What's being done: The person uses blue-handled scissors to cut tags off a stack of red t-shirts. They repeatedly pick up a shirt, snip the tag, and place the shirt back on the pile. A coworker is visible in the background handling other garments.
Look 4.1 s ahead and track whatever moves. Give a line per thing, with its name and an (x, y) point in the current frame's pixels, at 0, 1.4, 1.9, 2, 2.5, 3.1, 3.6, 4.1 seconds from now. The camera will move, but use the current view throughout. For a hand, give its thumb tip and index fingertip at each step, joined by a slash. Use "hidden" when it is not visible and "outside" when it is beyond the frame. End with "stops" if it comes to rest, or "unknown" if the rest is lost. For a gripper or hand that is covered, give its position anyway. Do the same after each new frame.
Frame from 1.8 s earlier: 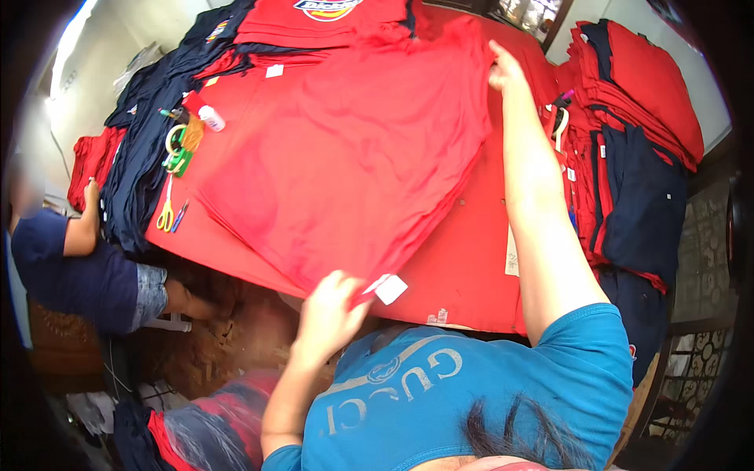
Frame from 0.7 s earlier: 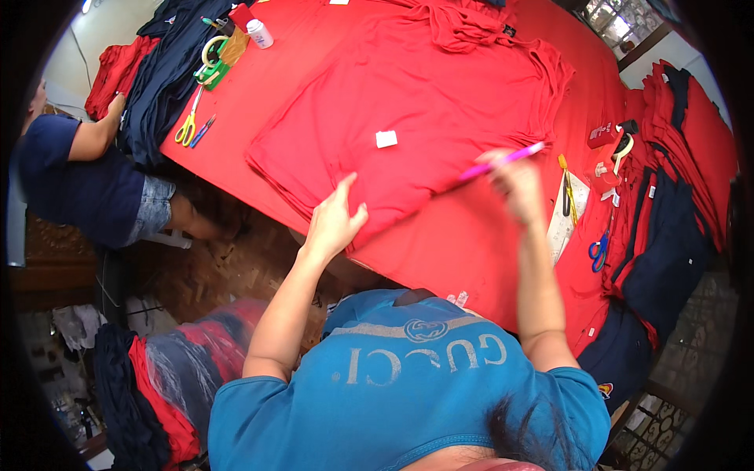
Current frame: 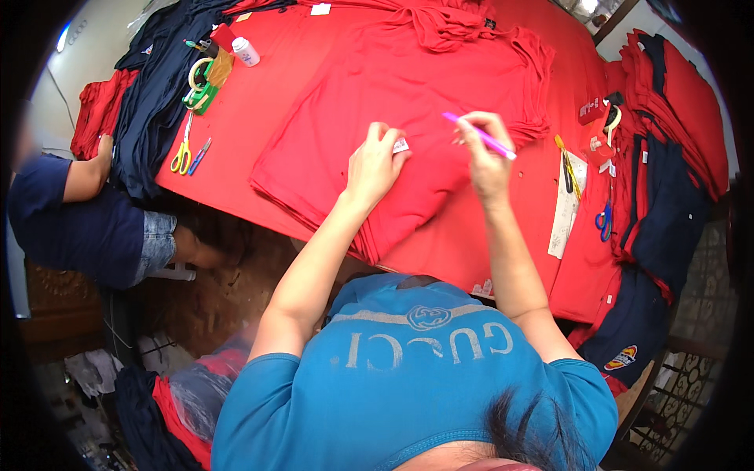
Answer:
pink marker pen: (481, 137) (502, 180) (438, 167) (442, 166) (448, 169) (458, 176) (442, 176) (446, 172)
pink pen cap: (451, 118) (477, 184) (377, 158) (380, 163) (376, 146) (382, 157) (388, 166) hidden
left hand: (403, 147)/(396, 135) (393, 155)/(385, 154) (391, 153)/(393, 161) (397, 159)/(401, 167) (394, 143)/(390, 144) (384, 146)/(380, 141) (407, 162)/(406, 170) (410, 170)/(412, 177)
right hand: (461, 126)/(460, 122) (511, 170)/(480, 179) (415, 154)/(410, 156) (426, 154)/(426, 141) (428, 157)/(422, 159) (445, 166)/(442, 155) (421, 164)/(417, 165) (432, 160)/(434, 146)

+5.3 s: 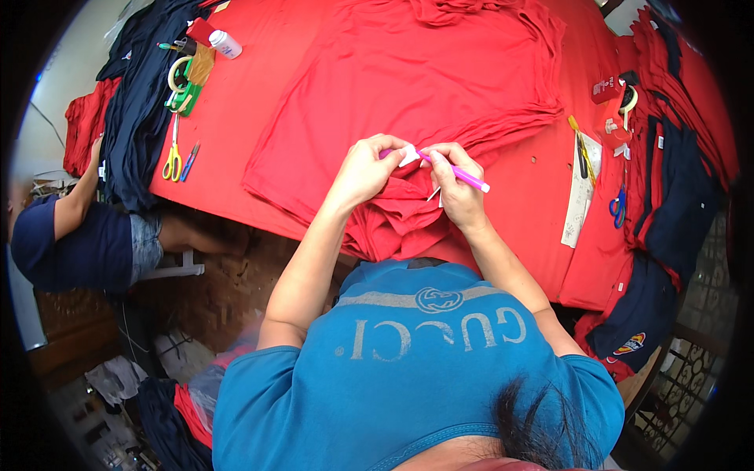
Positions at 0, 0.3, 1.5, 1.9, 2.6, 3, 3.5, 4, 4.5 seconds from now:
red t-shirt: (415, 104) (415, 104) (415, 102) (413, 104) (412, 109) (413, 105) (412, 108) (419, 149) (412, 134)
pink marker pen: (455, 171) (464, 175) (472, 176) (458, 175) (484, 184) (453, 172) (463, 183) (545, 255) (486, 312)
pink pen cap: (385, 153) (388, 160) hidden (391, 161) hidden hidden hidden hidden (428, 283)
left hand: (402, 151)/(405, 150) (408, 158)/(412, 161) (403, 148)/(401, 148) (410, 156)/(417, 160) (387, 154)/(376, 150) (404, 157)/(409, 159) (432, 194)/(433, 192) (468, 278)/(476, 239) (430, 282)/(422, 244)
right hand: (433, 156)/(425, 158) (444, 157)/(439, 148) (449, 157)/(444, 150) (439, 158)/(434, 159) (465, 166)/(456, 155) (431, 157)/(421, 157) (450, 167)/(450, 137) (555, 234)/(531, 209) (467, 287)/(457, 279)

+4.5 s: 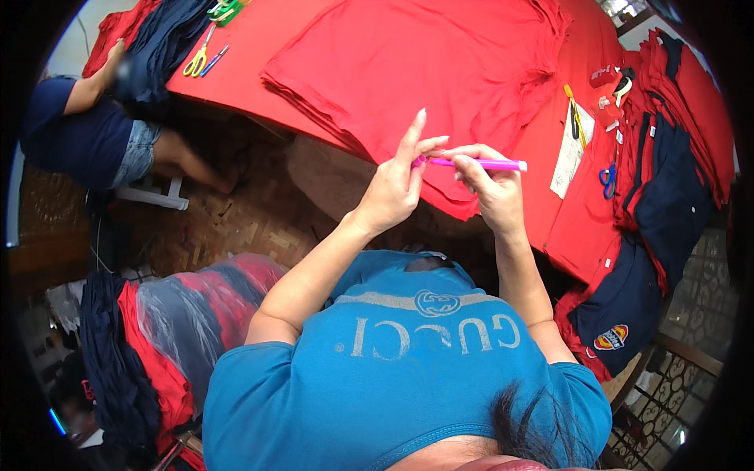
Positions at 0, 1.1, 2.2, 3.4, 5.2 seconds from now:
red t-shirt: (430, 77) (430, 77) (430, 77) (430, 77) (432, 31)
pink marker pen: (478, 164) (464, 90) (480, 52) (630, 70) (630, 70)
pink pen cap: (418, 160) (446, 102) (465, 77) hidden hidden
left hand: (419, 166)/(418, 112) (308, 62)/(269, 64) (305, 80)/(288, 60) (307, 71)/(279, 70) (397, 98)/(394, 96)
right hand: (458, 159)/(448, 153) (450, 98)/(449, 100) (474, 61)/(470, 64) (463, 31)/(470, 16) (603, 179)/(610, 182)

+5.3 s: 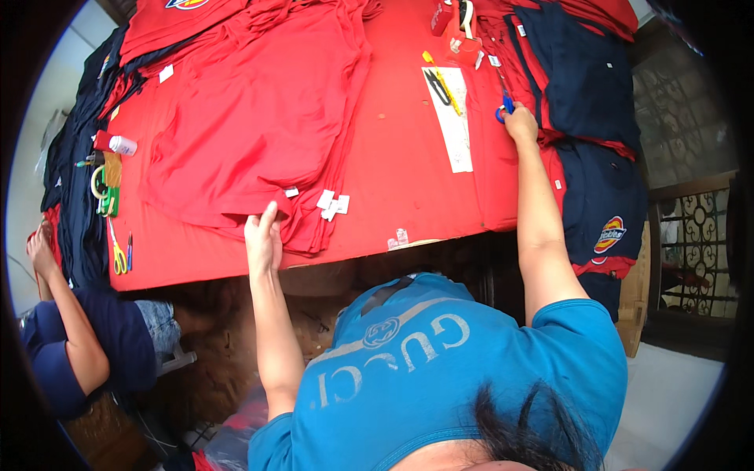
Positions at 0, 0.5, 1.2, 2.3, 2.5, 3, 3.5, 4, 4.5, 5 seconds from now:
red t-shirt: (256, 120) (244, 144) (251, 135) (218, 174) (218, 174) (229, 144) (254, 97) (245, 102) (244, 107) (250, 107)
blue-handled scissors: (507, 101) (414, 158) (512, 111) (513, 115) (501, 112) (512, 117) (512, 117) (512, 111) (514, 111) (516, 118)
left hand: (270, 205)/(268, 204) (252, 207)/(252, 199) (317, 226)/(308, 226) (212, 295)/(181, 286) unknown
right hand: (503, 110)/(514, 106) (434, 151)/(423, 129) (520, 109)/(528, 109) (502, 111)/(505, 103) (495, 104)/(498, 98) unknown

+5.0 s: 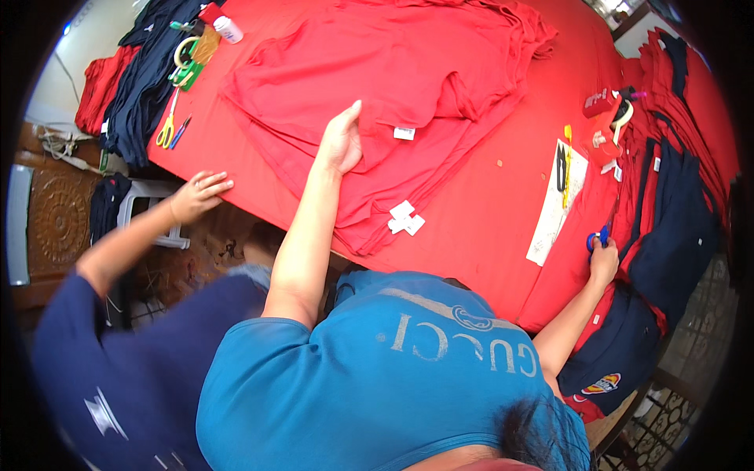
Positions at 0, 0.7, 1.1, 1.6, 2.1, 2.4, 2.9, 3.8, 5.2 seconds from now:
red t-shirt: (383, 71) (386, 75) (375, 82) (369, 83) (376, 80) (378, 80) (376, 82) (388, 85) (401, 89)
blue-handled scissors: (602, 235) (446, 202) (430, 194) (419, 198) (419, 196) (416, 200) (413, 199) (418, 201) (419, 212)
left hand: (358, 102)/(374, 100) (391, 146)/(390, 137) (376, 152)/(374, 138) (371, 153)/(371, 141) (384, 153)/(379, 142) (383, 155)/(379, 143) (376, 158)/(374, 141) (386, 173)/(377, 144) (359, 171)/(349, 179)
right hand: (597, 238)/(609, 239) (447, 243)/(458, 207) (441, 229)/(449, 195) (432, 234)/(437, 196) (431, 231)/(432, 197) (433, 230)/(426, 201) (430, 231)/(426, 197) (439, 228)/(426, 202) (437, 244)/(434, 204)

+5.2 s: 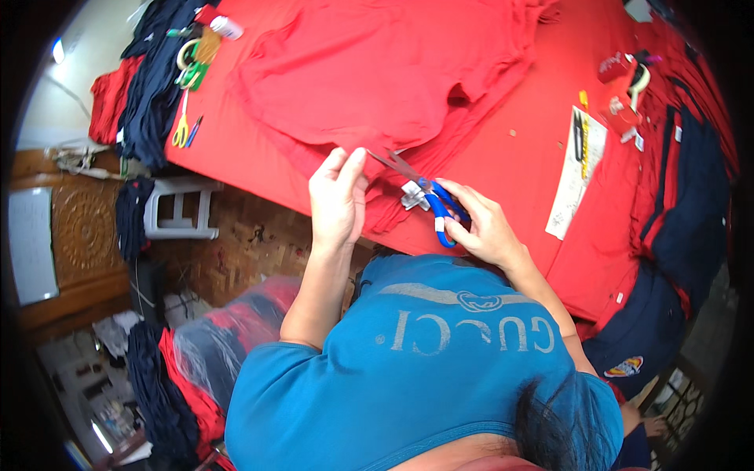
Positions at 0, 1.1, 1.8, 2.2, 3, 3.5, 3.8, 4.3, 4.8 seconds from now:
red t-shirt: (383, 68) (387, 91) (387, 79) (387, 79) (387, 88) (387, 84) (388, 80) (387, 89) (390, 97)
blue-handled scissors: (426, 187) (413, 206) (409, 198) (408, 194) (407, 202) (408, 201) (412, 193) (427, 180) (448, 185)
left hand: (360, 152)/(350, 160) (374, 191)/(362, 160) (358, 176)/(345, 147) (365, 177)/(348, 136) (380, 196)/(360, 151) (367, 187)/(355, 147) (376, 189)/(359, 146) (386, 196)/(366, 150) (381, 171)/(390, 158)
right hand: (447, 218)/(441, 178) (437, 240)/(425, 205) (437, 232)/(421, 204) (435, 227)/(420, 197) (435, 236)/(423, 196) (435, 233)/(423, 192) (441, 231)/(426, 194) (448, 216)/(434, 177) (447, 209)/(445, 173)

